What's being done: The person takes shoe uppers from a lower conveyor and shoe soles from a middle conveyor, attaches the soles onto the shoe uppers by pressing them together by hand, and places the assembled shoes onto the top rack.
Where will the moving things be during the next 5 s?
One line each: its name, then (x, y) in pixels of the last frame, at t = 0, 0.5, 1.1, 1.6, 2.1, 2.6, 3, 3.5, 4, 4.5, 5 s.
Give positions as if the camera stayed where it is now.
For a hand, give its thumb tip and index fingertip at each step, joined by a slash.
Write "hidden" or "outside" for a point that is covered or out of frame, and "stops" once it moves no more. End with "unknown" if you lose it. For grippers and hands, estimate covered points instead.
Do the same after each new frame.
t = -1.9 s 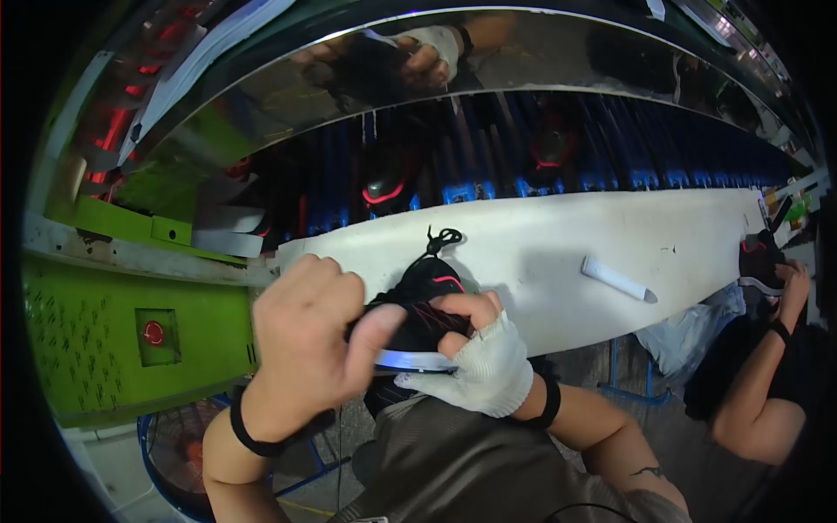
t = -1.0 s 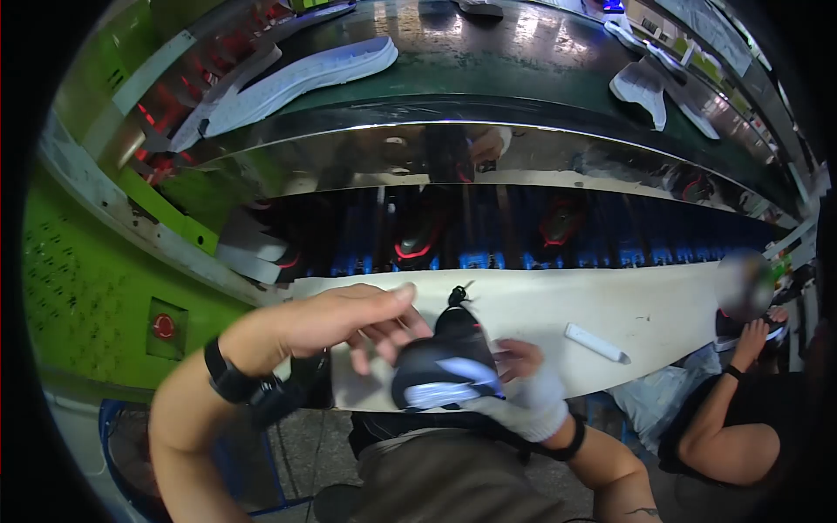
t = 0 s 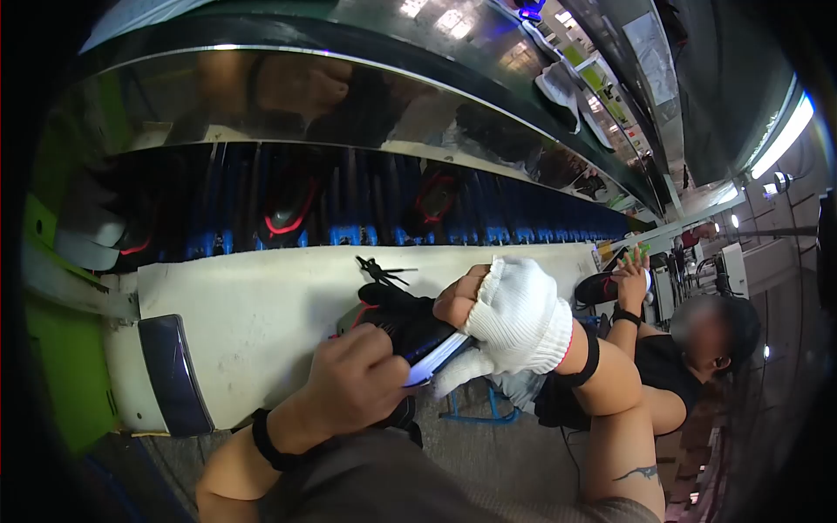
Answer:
black and red shoe upper: (408, 324) (418, 339) (321, 407) (265, 407) (278, 386) (258, 451) (261, 386) (271, 369) (409, 348) (763, 121) hidden
white shoe sole with black tread: (435, 358) (403, 381) (389, 387) (348, 358) (333, 338) (297, 471) (274, 429) (284, 413) (411, 392) (679, 133) hidden
left hand: (406, 382)/(393, 378) (421, 373)/(431, 300) (335, 447)/(323, 346) (269, 412)/(247, 307) (296, 398)/(264, 302) (236, 456)/(257, 415) (236, 469)/(238, 383) (281, 441)/(254, 359) (366, 361)/(355, 317) (255, 342)/(178, 262) (228, 368)/(211, 332)
right hand: (440, 382)/(460, 307) (418, 386)/(444, 341) (349, 338)/(321, 303) (373, 349)/(348, 264) (352, 328)/(305, 249) (340, 472)/(272, 365) (314, 412)/(296, 335) (306, 410)/(306, 326) (428, 413)/(457, 336) unknown

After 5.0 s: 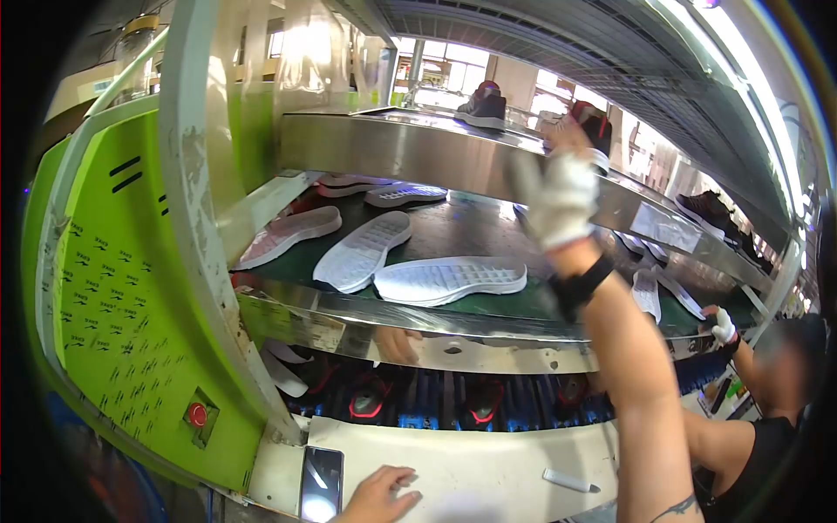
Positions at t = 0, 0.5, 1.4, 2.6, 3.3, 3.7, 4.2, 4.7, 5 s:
white shoe sole with black tread: (595, 160) (574, 154) (574, 154) hidden hidden hidden hidden hidden hidden
black and red shoe upper: hidden hidden (420, 492) (456, 479) (488, 481) (482, 479) (455, 466) (448, 473) (444, 475)
white shoe sole with black tread: (364, 251) (356, 246) (468, 296) (541, 448) (501, 507) (493, 504) (456, 489) (444, 496) (447, 496)
left hand: (421, 490)/(414, 467) (356, 352)/(343, 323) (423, 521)/(451, 495) (461, 483)/(438, 453) (489, 509)/(458, 490) (493, 513)/(455, 501) (463, 474)/(442, 464) (432, 467)/(420, 471) (435, 467)/(416, 471)
right hand: (507, 176)/(529, 159) (363, 293)/(377, 287) (568, 335)/(569, 315) (579, 438)/(575, 428) (495, 510)/(519, 501) (490, 511)/(516, 499) (438, 509)/(468, 497) (423, 516)/(453, 506) (422, 514)/(449, 504)

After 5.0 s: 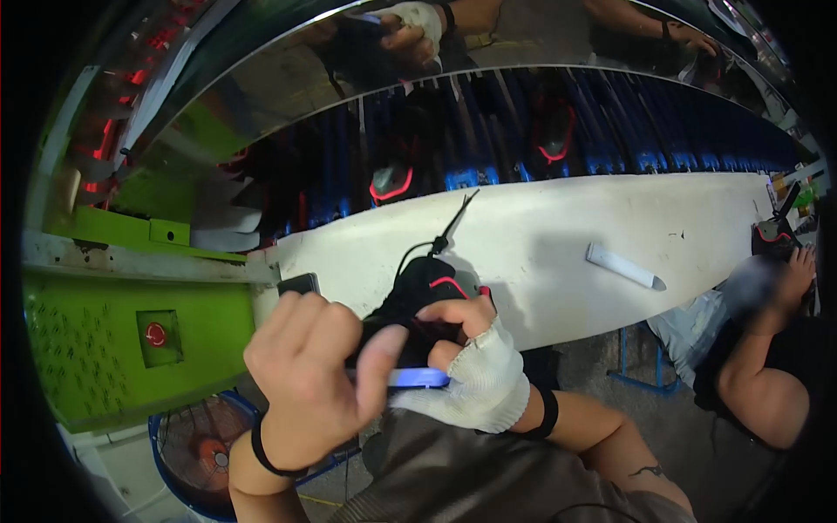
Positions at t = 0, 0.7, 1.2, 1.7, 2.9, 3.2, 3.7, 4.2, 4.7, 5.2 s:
black and red shoe upper: (418, 316) (385, 298) (532, 277) (534, 269) (402, 306) (411, 292) (410, 277) (498, 328) (359, 320) (430, 292)
white shoe sole with black tread: (412, 379) (381, 350) (561, 311) (550, 306) (472, 297) (462, 258) (467, 237) (540, 293) (377, 361) (444, 328)
left hand: (375, 320)/(333, 343) (394, 339)/(342, 292) (454, 353)/(465, 288) (503, 328)/(471, 306) (352, 379)/(333, 286) (344, 362)/(335, 264) (339, 342)/(322, 259) (417, 385)/(400, 301) (300, 356)/(309, 335) (410, 339)/(394, 281)
right hand: (403, 390)/(447, 362) (381, 357)/(416, 325) (521, 338)/(548, 270) (516, 335)/(565, 241) (445, 319)/(447, 267) (371, 329)/(351, 210) (346, 301)/(342, 215) (439, 366)/(412, 278) (403, 369)/(400, 302) (444, 332)/(461, 274)

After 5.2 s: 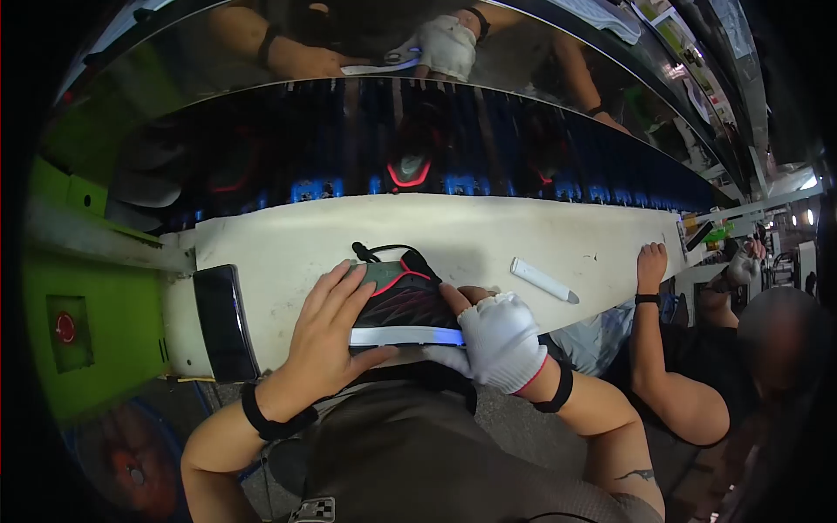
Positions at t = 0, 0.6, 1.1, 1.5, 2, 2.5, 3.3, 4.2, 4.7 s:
black and red shoe upper: (395, 298) (348, 243) (454, 277) (640, 166) hidden hidden hidden hidden hidden
white shoe sole with black tread: (405, 339) (407, 264) (461, 312) (545, 252) hidden hidden hidden hidden hidden
black and red shoe upper: hidden hidden hidden hidden hidden hidden (390, 355) (308, 267) (349, 347)
white shoe sole with black tread: hidden outside outside outside outside hidden hidden (530, 251) (414, 397)
left hand: (384, 352)/(373, 283) (366, 387)/(321, 179) (417, 375)/(392, 294) (361, 297)/(125, 162) (289, 304)/(266, 248) (235, 138)/(212, 105) (344, 350)/(367, 300) (304, 256)/(287, 185) (371, 392)/(341, 305)
right hand: (431, 342)/(452, 279) (429, 307)/(428, 273) (504, 344)/(520, 266) unknown

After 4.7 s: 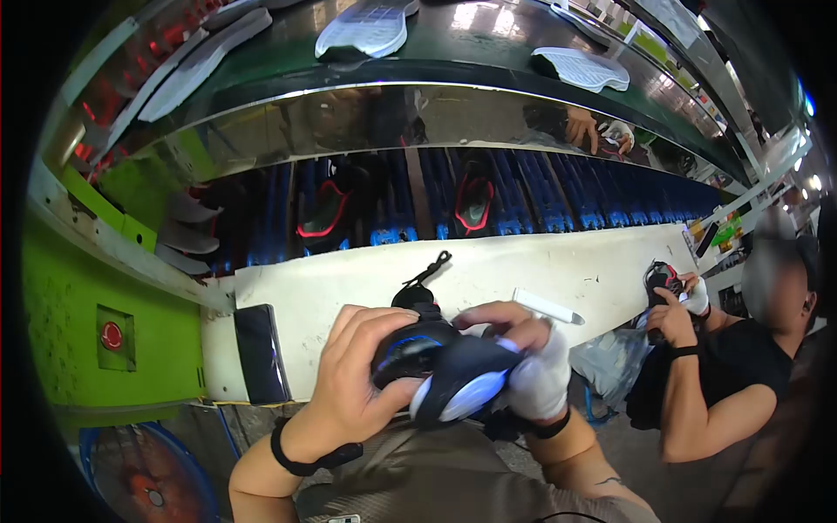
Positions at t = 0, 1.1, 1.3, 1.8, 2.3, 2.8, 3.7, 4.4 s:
black and red shoe upper: (412, 343) (391, 333) (382, 327) (363, 324) (336, 321) (419, 299) (422, 301) (310, 347)
white shoe sole with black tread: (464, 382) (398, 369) (377, 367) (365, 364) (333, 359) (447, 322) (432, 327) (363, 338)
left hand: (429, 381)/(405, 309) (381, 390)/(327, 362) (402, 365)/(369, 308) (340, 323)/(312, 330) (340, 337)/(300, 310) (376, 323)/(388, 304) (432, 345)/(395, 309) (309, 381)/(295, 302)
right hand: (499, 363)/(497, 350) (403, 385)/(442, 364) (367, 397)/(396, 370) (363, 385)/(390, 356) (339, 367)/(360, 337) (439, 348)/(467, 282) (435, 342)/(465, 284) (388, 319)/(374, 308)

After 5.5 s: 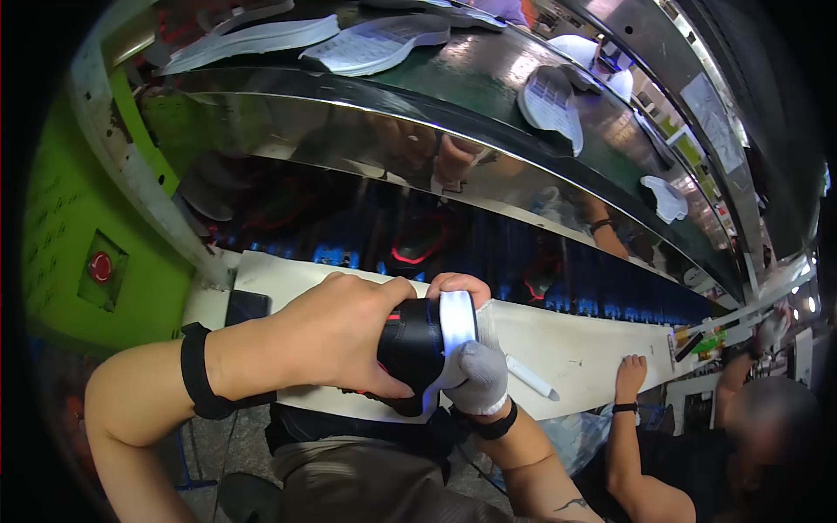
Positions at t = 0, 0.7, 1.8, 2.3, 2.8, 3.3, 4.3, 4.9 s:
black and red shoe upper: (411, 346) (371, 430) (400, 368) (398, 373) (732, 72) outside hidden hidden
white shoe sole with black tread: (456, 337) (402, 454) (400, 404) (400, 405) (721, 154) outside hidden hidden
black and red shoe upper: hidden hidden hidden hidden (279, 206) (279, 206) (353, 287) (374, 385)
white shoe sole with black tread: (377, 43) (377, 43) (377, 43) (377, 43) (377, 43) (377, 43) (433, 22) (435, 328)
left hand: (403, 387)/(407, 303) (366, 443)/(397, 388) (379, 381)/(364, 354) (367, 361)/(350, 355) (345, 327)/(332, 290) (299, 236)/(290, 212) (316, 304)/(329, 253) (449, 397)/(442, 340)
right hand: (470, 352)/(446, 281) (430, 474)/(421, 372) (429, 409)/(447, 362) (439, 418)/(455, 381) unknown

